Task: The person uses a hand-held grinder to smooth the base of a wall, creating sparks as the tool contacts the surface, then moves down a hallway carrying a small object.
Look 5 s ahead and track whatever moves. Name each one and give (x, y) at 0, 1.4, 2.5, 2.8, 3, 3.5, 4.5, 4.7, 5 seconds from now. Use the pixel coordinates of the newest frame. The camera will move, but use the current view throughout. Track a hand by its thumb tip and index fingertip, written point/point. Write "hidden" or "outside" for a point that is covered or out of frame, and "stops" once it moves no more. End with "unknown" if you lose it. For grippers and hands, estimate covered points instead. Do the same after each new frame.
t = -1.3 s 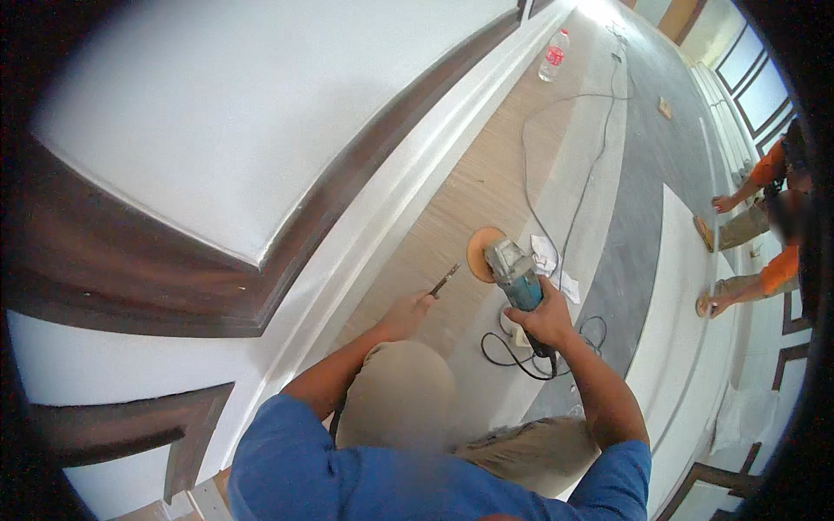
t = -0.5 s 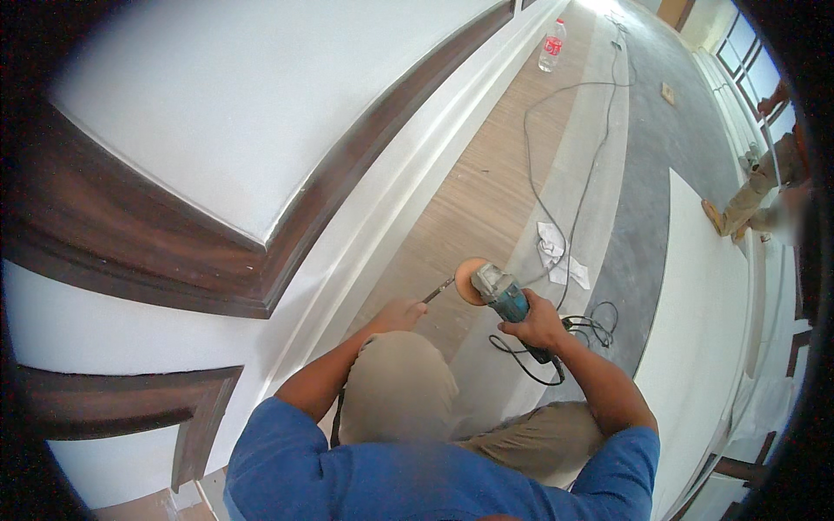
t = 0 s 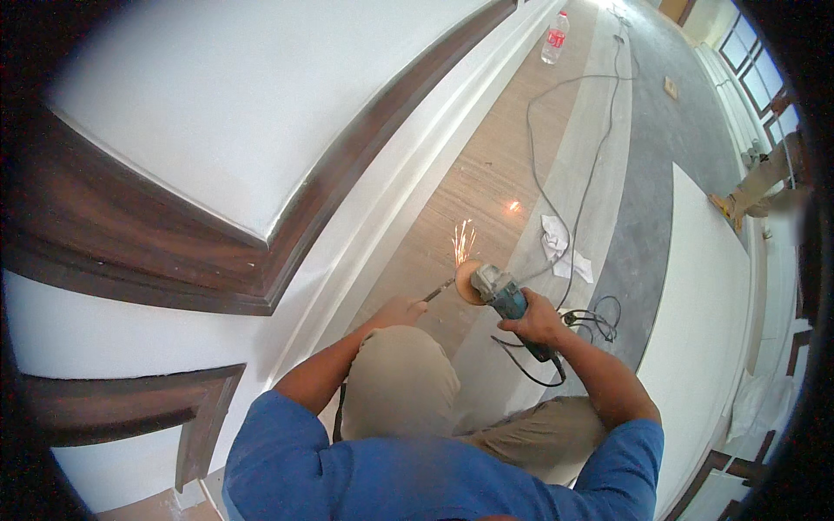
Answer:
teal angle grinder with orange disc: (506, 298) (497, 294) (492, 292) (495, 291) (490, 291) (495, 292) stops
left hand: (425, 305)/(421, 312) (413, 304)/(400, 315) (410, 307)/(399, 315) (410, 305)/(397, 317) (410, 306)/(398, 315) (411, 306)/(397, 318) (413, 309)/(406, 313) stops

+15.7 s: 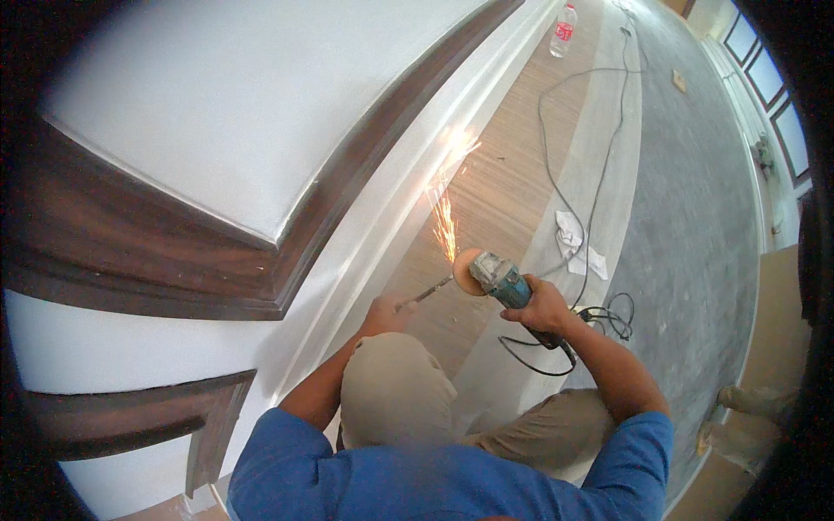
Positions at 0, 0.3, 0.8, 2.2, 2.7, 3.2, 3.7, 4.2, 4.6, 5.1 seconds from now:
left hand: (413, 306)/(412, 297) (412, 307)/(411, 298) (412, 306)/(412, 295) (415, 303)/(410, 316) stops

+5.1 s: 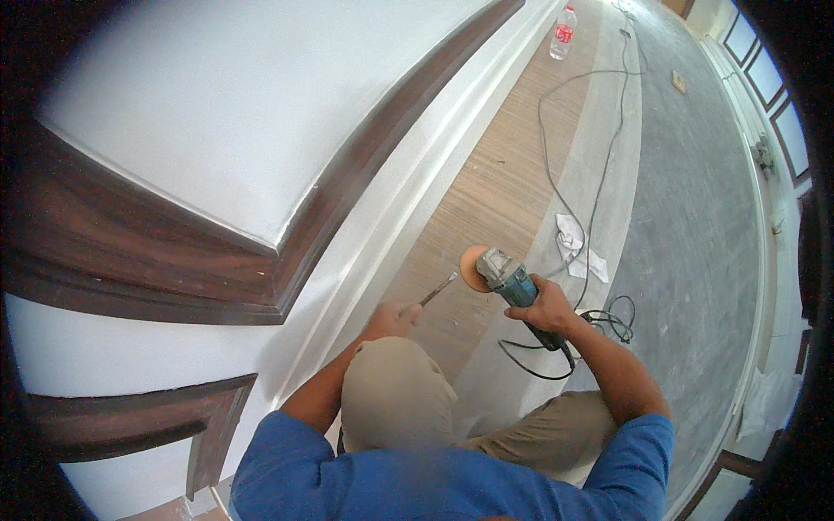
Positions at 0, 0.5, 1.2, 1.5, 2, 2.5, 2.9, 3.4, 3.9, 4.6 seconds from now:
left hand: (420, 307)/(413, 321) (418, 309)/(412, 321) (420, 309)/(414, 321) (420, 309)/(414, 322) (420, 310)/(413, 325) (419, 311)/(413, 324) (423, 309)/(422, 314) (422, 309)/(423, 307) (419, 303)/(419, 316) (419, 305)/(415, 317)

